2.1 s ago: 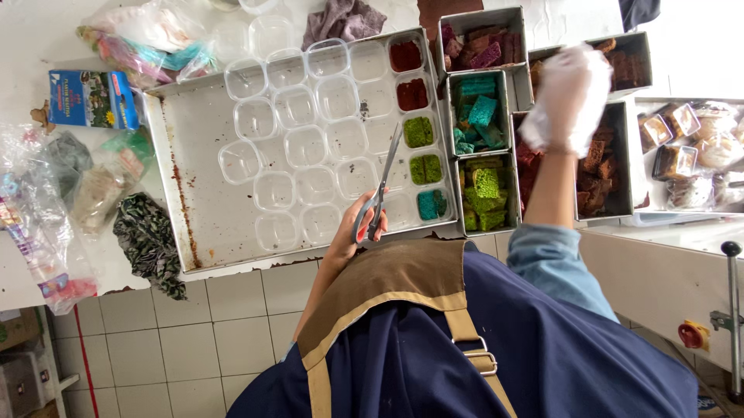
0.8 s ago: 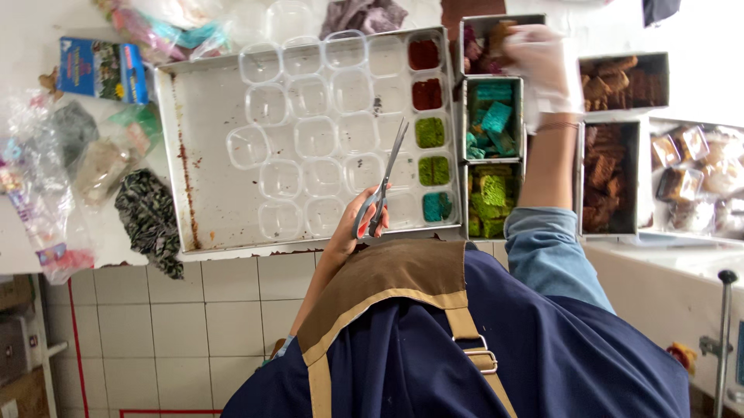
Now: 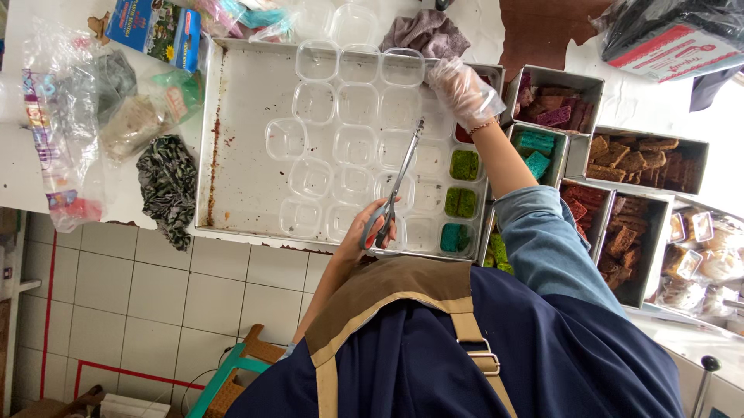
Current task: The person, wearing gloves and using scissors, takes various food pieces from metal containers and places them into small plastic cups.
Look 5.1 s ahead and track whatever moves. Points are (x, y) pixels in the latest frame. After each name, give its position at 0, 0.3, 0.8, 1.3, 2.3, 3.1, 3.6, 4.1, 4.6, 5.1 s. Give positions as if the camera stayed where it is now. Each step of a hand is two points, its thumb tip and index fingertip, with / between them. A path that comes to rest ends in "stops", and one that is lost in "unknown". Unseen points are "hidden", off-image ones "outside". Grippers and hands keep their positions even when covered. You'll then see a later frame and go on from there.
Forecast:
grey and red scissors: (392, 196) (396, 198) (410, 203) (418, 207) (391, 196) (405, 197) (416, 203) (417, 205) (419, 205) (410, 206)
light brown cake piece: hidden hidden hidden (650, 151) (431, 91) (436, 90) stops
left hand: (383, 216)/(398, 200) (385, 215)/(401, 200) (397, 217)/(416, 204) (402, 223)/(422, 211) (381, 215)/(399, 199) (394, 215)/(410, 201) (403, 216)/(420, 206) (405, 218)/(423, 207) (406, 219)/(423, 209) (397, 220)/(416, 208)
right hand: (440, 74)/(446, 77) (438, 82)/(441, 83) (633, 124)/(639, 123) (624, 165)/(638, 167) (440, 84)/(433, 83) (444, 82)/(447, 86) (589, 128)/(611, 110) (609, 136)/(619, 129) (597, 159)/(602, 151) (620, 149)/(625, 143)

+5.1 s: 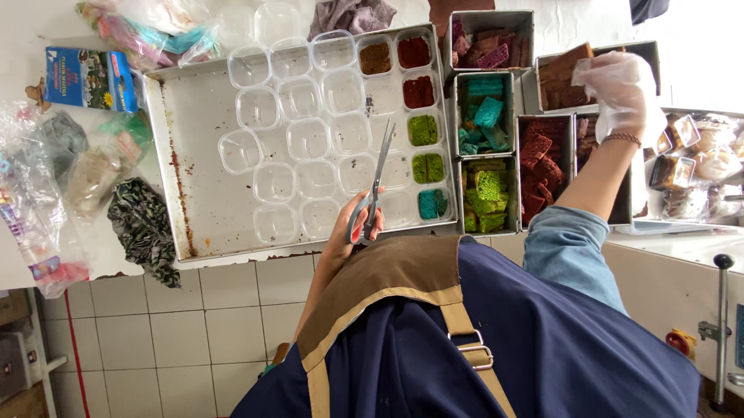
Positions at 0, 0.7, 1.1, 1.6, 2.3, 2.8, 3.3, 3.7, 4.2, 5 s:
grey and red scissors: (374, 190) (375, 190) hidden hidden (356, 193) (361, 192) (370, 192) stops
right hand: (566, 74)/(569, 66) (545, 76)/(544, 72) (504, 51)/(504, 46) (377, 90)/(382, 89) (384, 82)/(389, 88) (384, 89)/(388, 91) (556, 50)/(553, 54) (583, 77)/(585, 84) (554, 75)/(560, 79) (463, 73)/(459, 59)

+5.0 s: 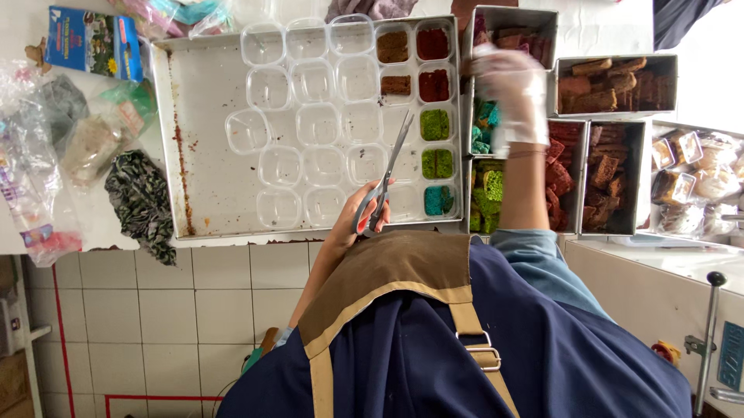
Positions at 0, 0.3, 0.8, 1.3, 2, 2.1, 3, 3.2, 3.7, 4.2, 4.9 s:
grey and red scissors: (385, 182) (365, 179) (383, 155) (351, 153) (355, 169) (356, 169) (354, 172) (355, 171) (366, 172) (391, 175) (390, 187)
light brown cake piece: (470, 66) (398, 78) (408, 76) (390, 84) (385, 96) (384, 98) (379, 95) (383, 96) (409, 93) stops
left hand: (373, 199)/(391, 182) (357, 198)/(375, 181) (395, 185)/(379, 149) (366, 173)/(352, 148) (365, 188)/(357, 164) (365, 188)/(357, 164) (362, 190)/(358, 167) (364, 191)/(360, 167) (371, 194)/(371, 168) (392, 198)/(395, 173) (391, 211)/(395, 185)
right hand: (488, 70)/(485, 55) (401, 82)/(402, 78) (415, 74)/(414, 66) (403, 74)/(396, 67) (403, 82)/(407, 87) (404, 85)/(411, 93) (392, 75)/(383, 83) (400, 77)/(399, 86) (467, 65)/(462, 71) (574, 176)/(574, 170) (544, 188)/(561, 176)

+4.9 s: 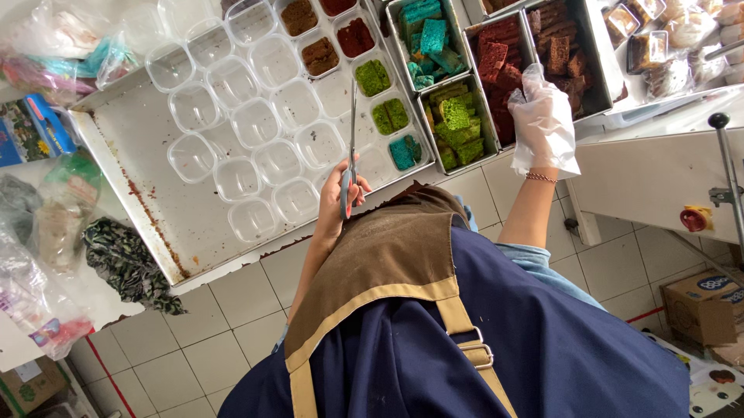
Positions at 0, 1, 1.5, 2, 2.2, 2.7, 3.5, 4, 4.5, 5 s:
grey and red scissors: (351, 161) (345, 163) (323, 162) (330, 161) (330, 159) (343, 150) (339, 155) (333, 157) (358, 136) (362, 139)
dark brown cake piece: hidden (543, 26) (345, 91) (339, 91) (336, 88) (346, 87) stops
dark brown cake piece: hidden hidden hidden hidden hidden hidden (483, 42) (341, 59) (348, 71) (355, 77)
left hand: (358, 185)/(358, 157) (354, 186)/(353, 158) (334, 183)/(330, 156) (337, 180)/(337, 155) (338, 181)/(339, 154) (346, 173)/(351, 148) (342, 175)/(346, 149) (349, 179)/(338, 152) (380, 169)/(355, 138) (372, 160)/(363, 141)
right hand: (511, 102)/(524, 82) (550, 34)/(551, 16) (343, 87)/(340, 80) (351, 80)/(354, 72) (356, 88)/(358, 88) (555, 34)/(548, 39) (498, 44)/(495, 41) (356, 62)/(345, 41) (366, 75)/(364, 55) (369, 81)/(367, 64)

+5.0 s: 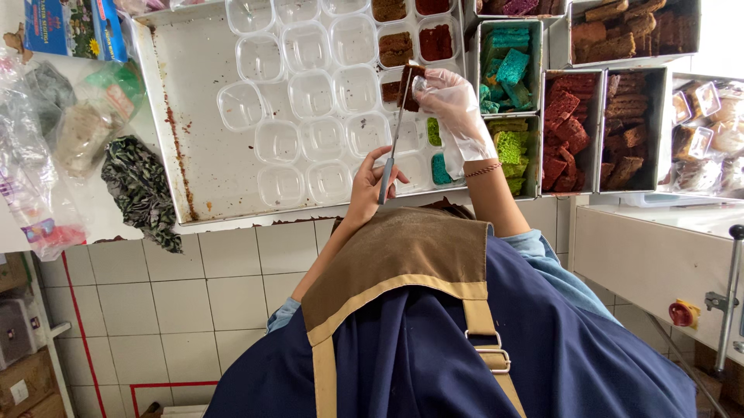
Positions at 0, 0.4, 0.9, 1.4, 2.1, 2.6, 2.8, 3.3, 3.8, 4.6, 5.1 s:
grey and red scissors: (393, 146) (398, 145) (368, 143) (357, 147) (365, 148) (375, 150) (383, 145) (398, 152) (397, 149) (345, 151) (359, 149)
dark brown cake piece: (410, 88) (415, 103) (404, 89) (390, 104) (406, 102) stops
dark brown cake piece: hidden hidden hidden hidden hidden hidden hidden (620, 176) (537, 157) (403, 125) (401, 132)
left hand: (396, 169)/(393, 148) (400, 169)/(396, 151) (374, 164)/(375, 145) (359, 168)/(360, 150) (366, 169)/(368, 152) (374, 168)/(380, 151) (380, 165)/(387, 148) (395, 172)/(402, 153) (392, 170)/(400, 152) (346, 171)/(353, 152) (356, 171)/(365, 151)
right hand: (418, 94)/(421, 77) (418, 107)/(419, 89) (414, 91)/(406, 76) (406, 95)/(405, 97) (421, 65)/(416, 63) (458, 76)/(456, 74) (590, 112)/(592, 103) (621, 184)/(620, 186) (643, 171)/(643, 178) (419, 116)/(419, 113) (422, 125)/(428, 129)

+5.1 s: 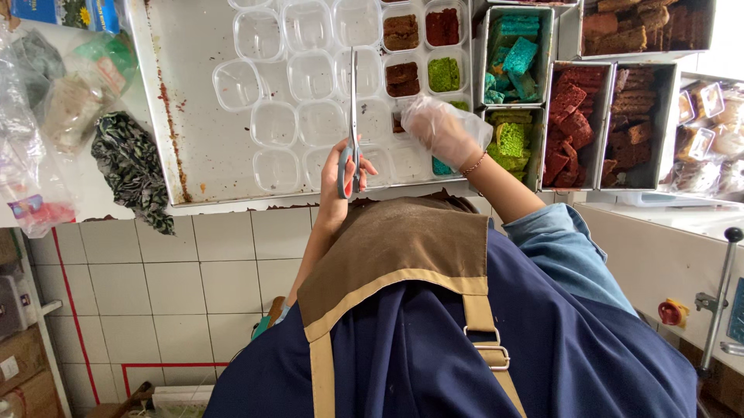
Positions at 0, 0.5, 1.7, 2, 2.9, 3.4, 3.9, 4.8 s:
grey and red scissors: (353, 136) (363, 133) (365, 128) (362, 129) (363, 129) (362, 129) (372, 130) (376, 134)
left hand: (350, 159)/(360, 139) (359, 155)/(371, 134) (360, 154)/(371, 133) (359, 154)/(369, 135) (357, 153)/(368, 134) (357, 154)/(369, 134) (368, 154)/(379, 134) (373, 159)/(383, 138)
right hand: (420, 114)/(426, 119) (599, 108)/(593, 97) (418, 109)/(423, 127) (414, 119)/(415, 126) (422, 115)/(429, 121) (406, 125)/(403, 125) (416, 117)/(410, 112) (516, 50)/(517, 51)

